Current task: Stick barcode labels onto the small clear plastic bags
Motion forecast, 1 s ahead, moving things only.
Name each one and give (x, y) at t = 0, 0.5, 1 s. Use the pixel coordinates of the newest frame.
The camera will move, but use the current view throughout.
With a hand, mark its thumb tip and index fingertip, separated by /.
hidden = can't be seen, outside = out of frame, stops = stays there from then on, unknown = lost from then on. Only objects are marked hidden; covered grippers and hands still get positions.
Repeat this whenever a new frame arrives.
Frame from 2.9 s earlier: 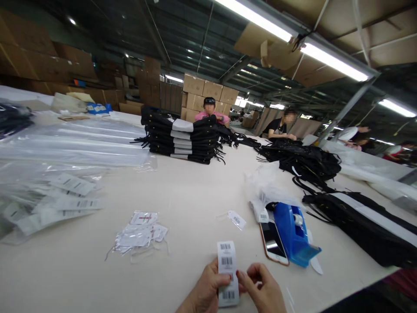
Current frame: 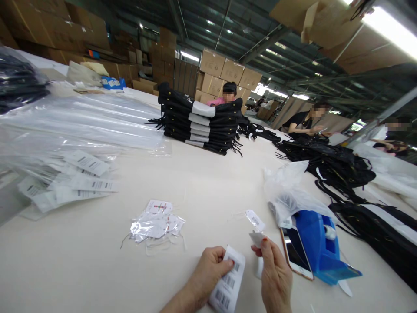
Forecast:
single barcode sticker: (258, 238) (244, 312) outside
left hand: (238, 263)/(235, 266) (233, 273)/(233, 302) outside
right hand: (265, 241)/(258, 238) outside/(261, 290) outside/(254, 301)

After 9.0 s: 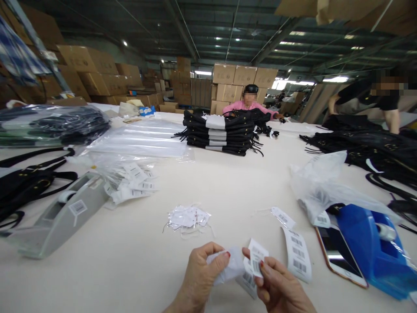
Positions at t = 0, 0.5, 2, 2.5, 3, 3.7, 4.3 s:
single barcode sticker: hidden (258, 255) (239, 265) (237, 265) (233, 267) (244, 269) (239, 273)
small clear bag with white tag: (227, 265) (228, 267) (233, 265) (232, 265) (229, 270) (238, 273) (235, 274)
left hand: (232, 253)/(226, 261) (232, 256)/(227, 269) (226, 256)/(222, 269) (227, 257)/(221, 271) (225, 263)/(220, 276) (229, 271)/(225, 283) (228, 280)/(228, 279)

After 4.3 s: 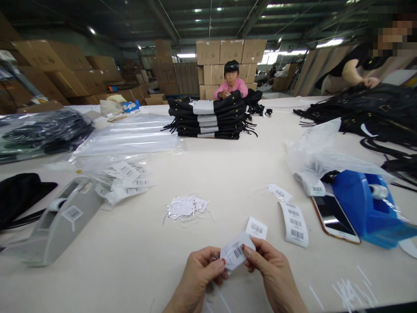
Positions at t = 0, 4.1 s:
single barcode sticker: (238, 250) (285, 190)
small clear bag with white tag: (235, 252) (281, 190)
left hand: (228, 258)/(229, 257) (171, 198)/(168, 204)
right hand: (244, 246)/(241, 243) (199, 229)/(197, 229)

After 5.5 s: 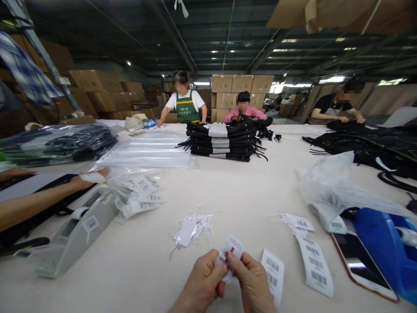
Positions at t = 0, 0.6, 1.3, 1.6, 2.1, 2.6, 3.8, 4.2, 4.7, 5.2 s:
short barcode label strip: (272, 275) (272, 275) (272, 275) (272, 275) (272, 275) (272, 275) (268, 281) (264, 287) outside outside
small clear bag with white tag: (230, 256) (239, 265) (241, 274) (246, 274) (246, 286) (244, 290) (228, 286) (213, 284) stops
left hand: (231, 261)/(226, 270) (224, 270)/(234, 261) (213, 255)/(214, 254) (203, 256)/(204, 262) (235, 272)/(232, 288) (223, 276)/(220, 270) (215, 290)/(214, 292) (265, 306)/(262, 296) outside outside
right hand: (229, 252)/(224, 257) (252, 248)/(249, 269) (255, 272)/(256, 288) (262, 270)/(264, 288) (259, 278)/(263, 298) (257, 278)/(262, 298) (277, 269)/(284, 264) (275, 286)/(277, 267) outside/(264, 301) (279, 308)/(270, 312)

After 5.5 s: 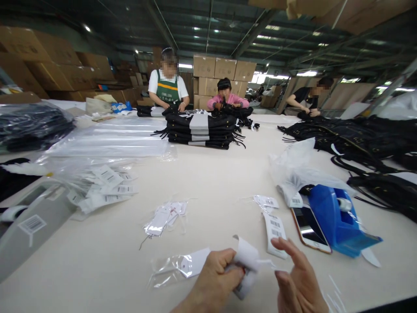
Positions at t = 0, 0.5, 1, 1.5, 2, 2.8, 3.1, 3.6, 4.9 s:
short barcode label strip: (245, 264) (239, 234) stops
small clear bag with white tag: (185, 266) (185, 266) (185, 266) (185, 266) (195, 262) (197, 265) (197, 262) (197, 269) (194, 281)
single barcode sticker: (266, 264) (256, 306) (252, 312) (225, 262) (213, 258) (213, 260) (211, 265) (204, 270) (200, 278)
left hand: (246, 271)/(249, 274) (252, 274)/(251, 294) (249, 307)/(247, 301) (215, 258)/(215, 259) (184, 264)/(184, 254) (180, 273)/(187, 260) (186, 267)/(186, 265) (191, 282)/(191, 273) (190, 291)/(193, 282)
right hand: (276, 269)/(278, 245) (261, 306)/(269, 267) (248, 307)/(256, 260) (234, 266)/(232, 264) (217, 254)/(221, 262) (216, 256)/(219, 263) (216, 262)/(219, 271) (208, 268)/(213, 279) (205, 271)/(209, 282)

